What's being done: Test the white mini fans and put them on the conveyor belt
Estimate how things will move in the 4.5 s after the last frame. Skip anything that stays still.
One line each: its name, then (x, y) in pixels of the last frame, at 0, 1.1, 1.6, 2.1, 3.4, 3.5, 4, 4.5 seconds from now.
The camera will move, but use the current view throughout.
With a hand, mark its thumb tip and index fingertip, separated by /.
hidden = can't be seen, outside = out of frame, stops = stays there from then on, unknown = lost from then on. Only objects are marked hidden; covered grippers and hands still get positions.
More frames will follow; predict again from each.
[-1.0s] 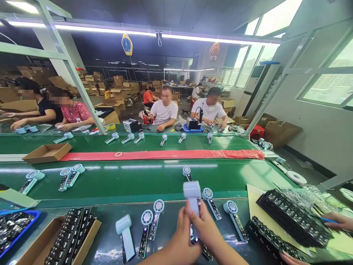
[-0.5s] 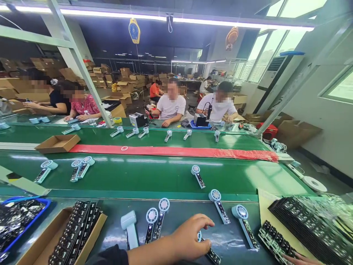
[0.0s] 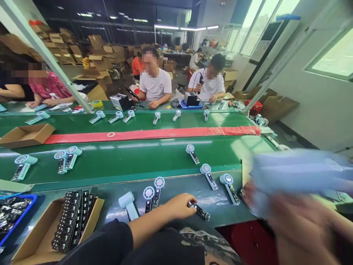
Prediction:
white mini fan: (292, 180) (188, 200) (182, 141) (180, 132) hidden hidden hidden hidden
white mini fan: (148, 199) (148, 199) (148, 199) (148, 199) (158, 193) (159, 193) (171, 186) (185, 194)
white mini fan: (158, 191) (158, 191) (158, 191) (158, 195) (168, 189) (173, 183) (186, 180) (199, 187)
white mini fan: (199, 210) (204, 192) stops
left hand: (193, 214)/(197, 207) (192, 219)/(191, 214) unknown
right hand: (250, 178)/(241, 190) (194, 211)/(190, 203) (180, 144)/(179, 141) (177, 133)/(179, 132) (165, 199)/(167, 193) (171, 195)/(174, 190) (186, 195)/(183, 183) (199, 203)/(191, 189)

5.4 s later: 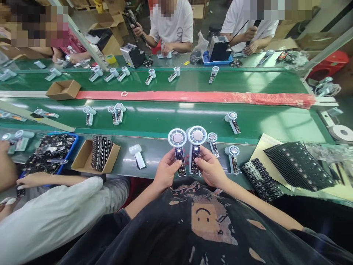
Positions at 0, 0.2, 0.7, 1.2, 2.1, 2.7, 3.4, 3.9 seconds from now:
white mini fan: (179, 148) (173, 146) (165, 141) (165, 139) (174, 144) (185, 149) (185, 153) (182, 157)
white mini fan: (196, 146) (189, 145) (181, 141) (181, 142) (191, 145) (202, 148) (202, 149) (200, 152)
left hand: (183, 160)/(181, 150) (178, 157)/(178, 149) (169, 154)/(172, 144) (169, 152)/(173, 144) (178, 157)/(181, 148) (188, 162)/(186, 151) (190, 165)/(185, 152) (189, 168)/(182, 156)
right hand: (191, 159)/(191, 146) (186, 157)/(187, 145) (178, 152)/(181, 142) (176, 153)/(182, 144) (187, 157)/(188, 147) (198, 160)/(194, 147) (199, 161)/(192, 149) (197, 165)/(191, 152)

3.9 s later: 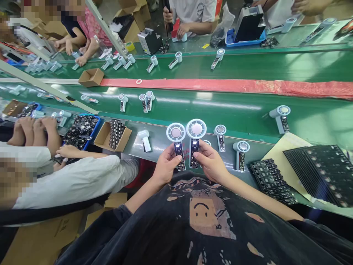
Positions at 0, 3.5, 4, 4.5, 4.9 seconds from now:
white mini fan: (178, 144) hidden (146, 113) (179, 122) (182, 145)
white mini fan: (195, 140) hidden hidden (284, 127) (219, 95)

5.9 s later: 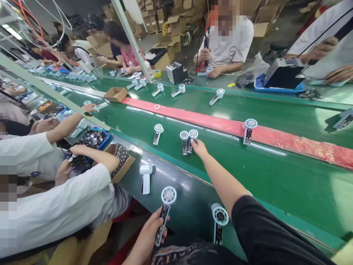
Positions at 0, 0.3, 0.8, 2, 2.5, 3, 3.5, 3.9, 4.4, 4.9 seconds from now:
white mini fan: (165, 211) (158, 195) (164, 174) (188, 186) (194, 188) (191, 197) (183, 195) (168, 190) (170, 183) (176, 181)
white mini fan: (192, 139) (200, 142) (206, 181) (203, 235) (233, 240) (232, 238) (215, 242) (179, 221) (173, 224) (192, 231)
left hand: (166, 214)/(165, 205) (159, 204)/(159, 192) (161, 189)/(167, 174) (182, 210)/(190, 180) (193, 213)/(191, 184) (197, 226)/(191, 191) (184, 225)/(183, 186) (165, 208)/(171, 182) (163, 195)/(173, 174) (173, 203)/(180, 179)
right hand: (195, 137)/(198, 138) (196, 143)/(197, 145) (211, 186)/(208, 176) (198, 227)/(209, 199) (217, 237)/(216, 199) (218, 241)/(214, 200) (203, 241)/(206, 203) (178, 221)/(189, 193) (172, 216)/(187, 186) (176, 231)/(194, 191)

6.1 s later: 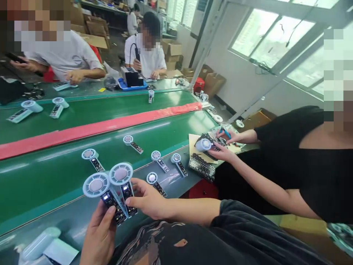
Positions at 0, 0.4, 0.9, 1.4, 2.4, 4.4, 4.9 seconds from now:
white mini fan: (105, 196) (105, 194) (105, 197) (111, 196) (111, 232) hidden hidden
white mini fan: (125, 185) (128, 185) (126, 190) (126, 192) (151, 204) hidden hidden
left hand: (115, 202)/(111, 193) (117, 202)/(112, 194) (118, 205)/(116, 194) (116, 213)/(115, 194) (117, 240)/(115, 237) unknown
right hand: (118, 211)/(120, 186) (118, 208)/(122, 185) (121, 208)/(123, 190) (127, 210)/(127, 187) (153, 213)/(152, 207) unknown

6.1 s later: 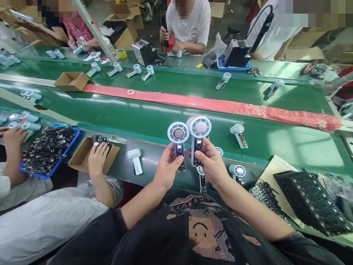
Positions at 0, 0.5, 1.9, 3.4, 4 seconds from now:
white mini fan: (179, 144) (179, 138) (215, 103) stops
white mini fan: (199, 138) (192, 131) (224, 102) stops
white mini fan: (177, 131) (177, 131) (218, 124) (142, 171) (125, 182)
white mini fan: (239, 135) (239, 135) (252, 127) (149, 173) (119, 195)
left hand: (182, 156)/(177, 143) (181, 156)/(172, 144) (215, 138)/(211, 135) (162, 178)/(166, 165) (154, 183)/(161, 168)
right hand: (193, 153)/(196, 136) (178, 158)/(184, 137) (235, 139)/(237, 140) (170, 177)/(175, 161) (165, 184)/(173, 165)

